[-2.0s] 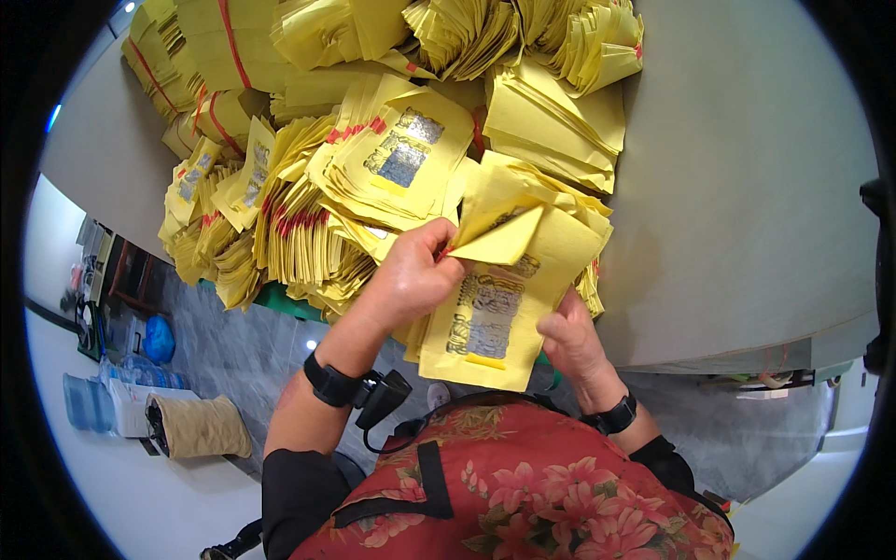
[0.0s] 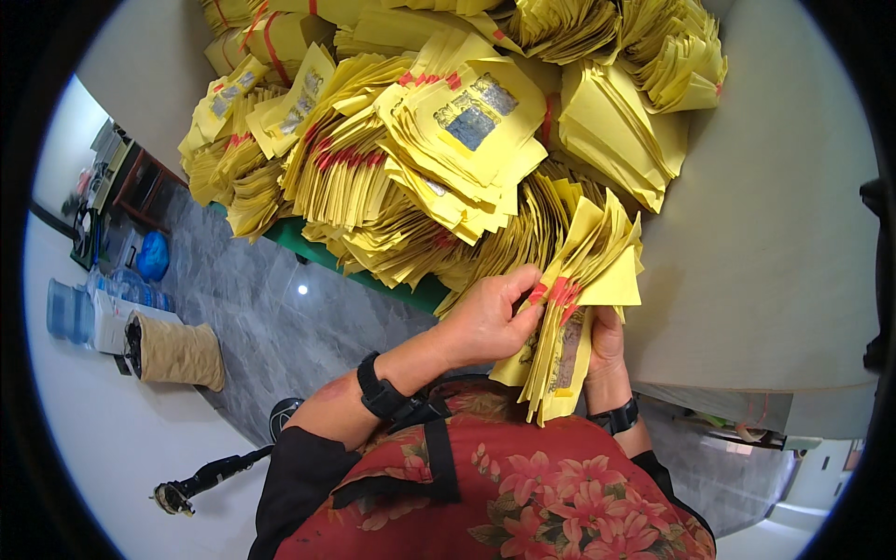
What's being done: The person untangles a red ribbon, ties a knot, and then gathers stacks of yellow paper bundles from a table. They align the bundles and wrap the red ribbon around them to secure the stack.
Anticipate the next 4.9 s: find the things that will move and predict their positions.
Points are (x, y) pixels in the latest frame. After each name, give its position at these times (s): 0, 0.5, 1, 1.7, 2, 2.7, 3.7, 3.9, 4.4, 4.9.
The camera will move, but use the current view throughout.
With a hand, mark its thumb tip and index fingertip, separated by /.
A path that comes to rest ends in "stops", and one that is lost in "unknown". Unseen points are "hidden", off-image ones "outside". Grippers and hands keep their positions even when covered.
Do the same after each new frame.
stack of yellow joss paper: (574, 305) (568, 300) (560, 288) (557, 286) (557, 287) (568, 286) (542, 371) (545, 374) (567, 326) (587, 272)
thin stack of yellow joss paper: (469, 115) (469, 115) (487, 110) (468, 115) (484, 116) (534, 133) (569, 271) (568, 273) (583, 283) (596, 287)
left hand: (540, 305)/(545, 298) (548, 299)/(543, 266) (461, 119)/(436, 95) (409, 108)/(400, 95) (434, 93)/(426, 72) (445, 108)/(477, 82) (519, 244)/(526, 232) (516, 251)/(514, 236) (527, 269)/(522, 229) (541, 275)/(548, 244)
right hand: (606, 298)/(577, 272) (597, 290)/(581, 273) (595, 284)/(581, 262) (590, 280)/(580, 262) (589, 278)/(579, 260) (599, 272)/(584, 254) (592, 282)/(591, 265) (608, 284)/(594, 267) (651, 313)/(608, 265) (600, 298)/(600, 270)

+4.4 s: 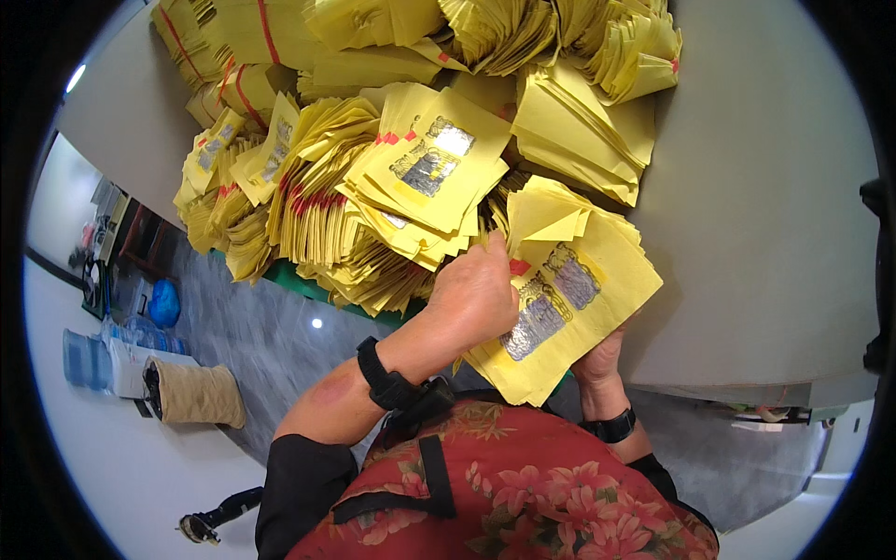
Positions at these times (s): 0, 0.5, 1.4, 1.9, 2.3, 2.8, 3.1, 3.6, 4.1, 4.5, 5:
stack of yellow joss paper: (547, 336) (559, 279) (535, 300) (545, 306) (540, 309) (531, 315) (530, 311) (535, 310) (541, 305) (541, 309) (535, 384)
thin stack of yellow joss paper: (557, 291) (570, 293) (554, 312) (553, 316) (547, 316) (540, 321) (547, 317) (549, 319) (555, 313) (552, 317) (524, 407)
left hand: (498, 285)/(490, 245) (511, 289)/(513, 257) (530, 305)/(532, 236) (524, 286)/(517, 249) (523, 271)/(504, 225) (519, 244)/(509, 209) (517, 274)/(488, 225) (533, 302)/(518, 239) (514, 296)/(513, 282) (505, 287)/(506, 287) (493, 368)/(516, 336)
right hand: (631, 312)/(585, 269) (577, 303)/(577, 274) (571, 314)/(565, 285) (562, 321)/(564, 287) (560, 317)/(561, 283) (566, 309)/(558, 285) (576, 303)/(568, 279) (574, 309)/(571, 278) (570, 311)/(566, 280) (563, 318)/(558, 288) (546, 391)/(548, 348)

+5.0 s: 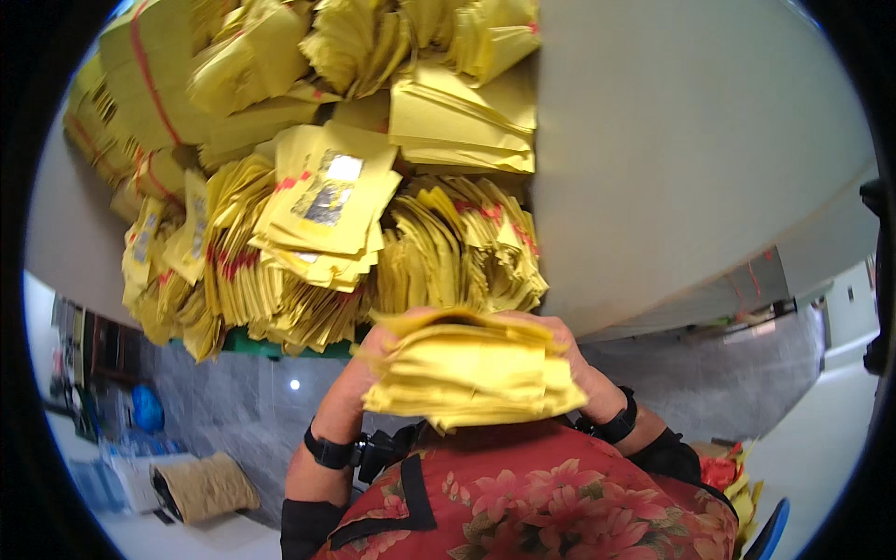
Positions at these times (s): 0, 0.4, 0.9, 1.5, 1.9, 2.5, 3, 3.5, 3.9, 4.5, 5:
stack of yellow joss paper: (473, 364) (628, 400) (735, 301) (691, 267) (683, 277) (669, 277) (673, 276) (627, 369) stops
thin stack of yellow joss paper: (473, 389) (590, 431) (685, 332) (652, 288) (642, 285) (631, 282) (638, 280) (645, 274) (645, 274) (645, 274) hidden
stack of yellow joss paper: (328, 193) (328, 193) (328, 193) (328, 193) (328, 193) (328, 193) (328, 193) (328, 193) (328, 193) (263, 211) (282, 213)
left hand: (438, 364)/(450, 327) (544, 387)/(552, 363) (642, 314)/(644, 291) (625, 300)/(620, 281) (618, 284)/(604, 282) (605, 282)/(580, 279) (612, 282)/(588, 272) (599, 361)/(584, 337) (537, 432)/(527, 421) (254, 256)/(213, 246) (241, 256)/(219, 261)
right hand: (493, 368)/(478, 327) (589, 397)/(581, 363) (672, 305)/(669, 289) (642, 302)/(634, 291) (640, 294)/(633, 282) (643, 299)/(643, 289) (649, 297)/(649, 288) (627, 307)/(624, 307) (590, 337)/(584, 335) (557, 395)/(546, 378) (484, 422)/(473, 408)

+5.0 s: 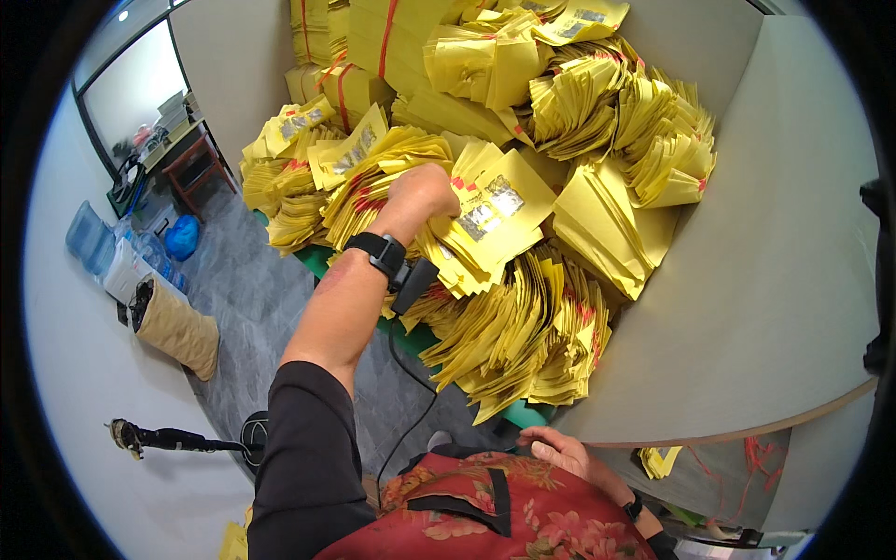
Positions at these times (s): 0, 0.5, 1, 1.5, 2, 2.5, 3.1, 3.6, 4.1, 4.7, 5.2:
stack of yellow joss paper: (487, 210) (493, 219) (490, 233) (536, 336) (535, 353) (533, 361) (534, 351) (530, 356) stops
left hand: (456, 213)/(430, 200) (454, 218)/(449, 205) (451, 230)/(444, 217) (496, 379)/(495, 342) (504, 358)/(509, 333) (499, 343)/(509, 312) (500, 321)/(505, 294) (499, 324)/(507, 306) (500, 329)/(507, 316) (502, 335)/(508, 322) (501, 344)/(510, 326)
right hand: (534, 446)/(523, 436) (518, 407)/(519, 389) (519, 379)/(520, 362) (560, 350)/(533, 326) (563, 351)/(529, 332) (567, 354)/(539, 334) (557, 352)/(546, 335) (550, 357)/(544, 337) (549, 357)/(541, 339) (544, 362)/(542, 341) (545, 365)/(542, 344)

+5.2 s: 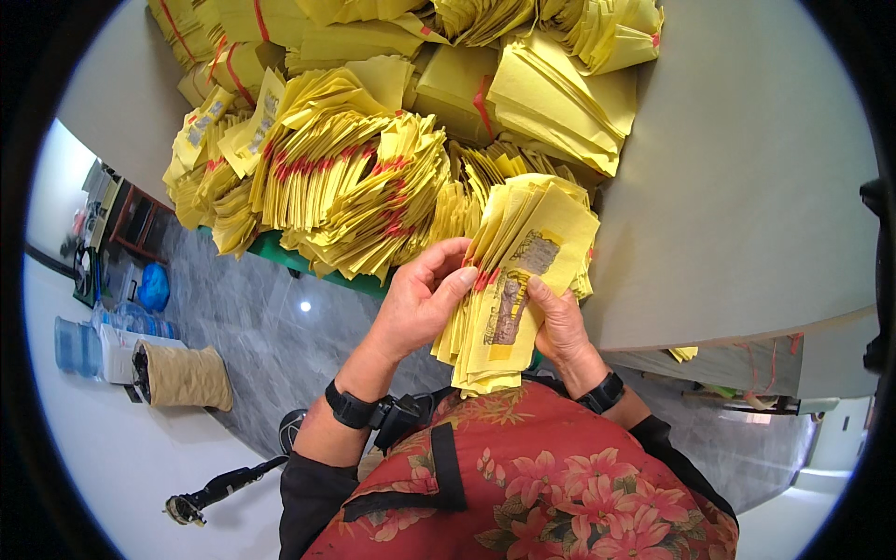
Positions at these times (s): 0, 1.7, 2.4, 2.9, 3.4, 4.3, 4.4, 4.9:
stack of yellow joss paper: (515, 280) (482, 356) (573, 409) (581, 402) (650, 358) (707, 307) (709, 309) (724, 298)
left hand: (473, 272)/(478, 247) (464, 345)/(463, 318) (545, 412)/(539, 380) (554, 416)/(552, 378) (644, 377)/(636, 345) (713, 295)/(696, 288) (713, 303)/(697, 293) (712, 343)/(705, 347)
right hand: (534, 279)/(524, 253) (527, 398)/(515, 334) (641, 396)/(641, 389) (656, 382)/(662, 382) (731, 341)/(713, 317) (713, 298)/(697, 290) (713, 301)/(696, 294) (723, 297)/(710, 284)

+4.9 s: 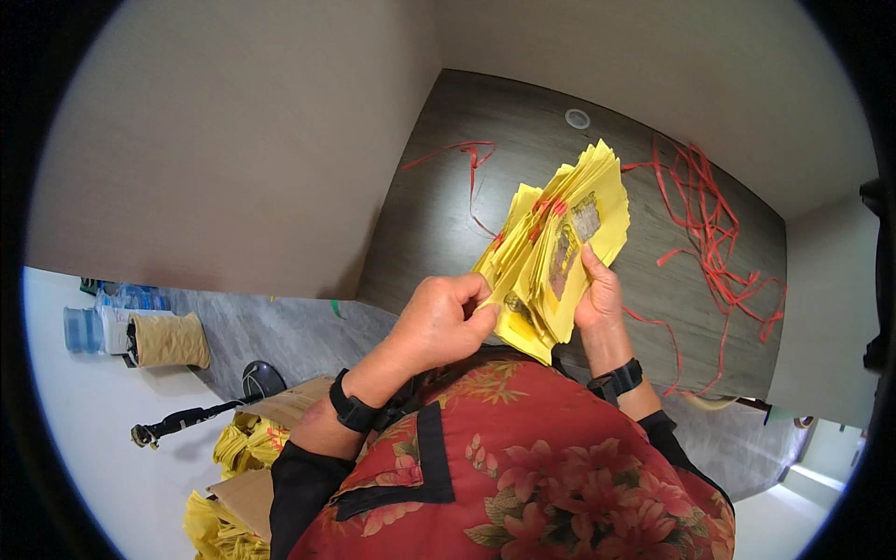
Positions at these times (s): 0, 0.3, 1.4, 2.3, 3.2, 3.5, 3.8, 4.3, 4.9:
stack of yellow joss paper: (563, 245) (562, 241) (575, 248) (569, 254) (563, 252) (560, 252) (558, 250) (559, 260) (571, 261)
left hand: (495, 308)/(484, 312) (489, 300)/(480, 296) (494, 257)/(490, 258) (519, 239)/(523, 224) (516, 226)/(516, 225) (509, 225)/(509, 226) (512, 218)/(503, 215) (518, 228)/(513, 226) (534, 263)/(534, 255)
right hand: (586, 245)/(575, 228) (590, 246)/(573, 228) (599, 254)/(579, 232) (592, 262)/(581, 234) (588, 260)/(574, 233) (584, 259)/(570, 236) (584, 260)/(571, 236) (585, 262)/(570, 239) (596, 270)/(576, 242)

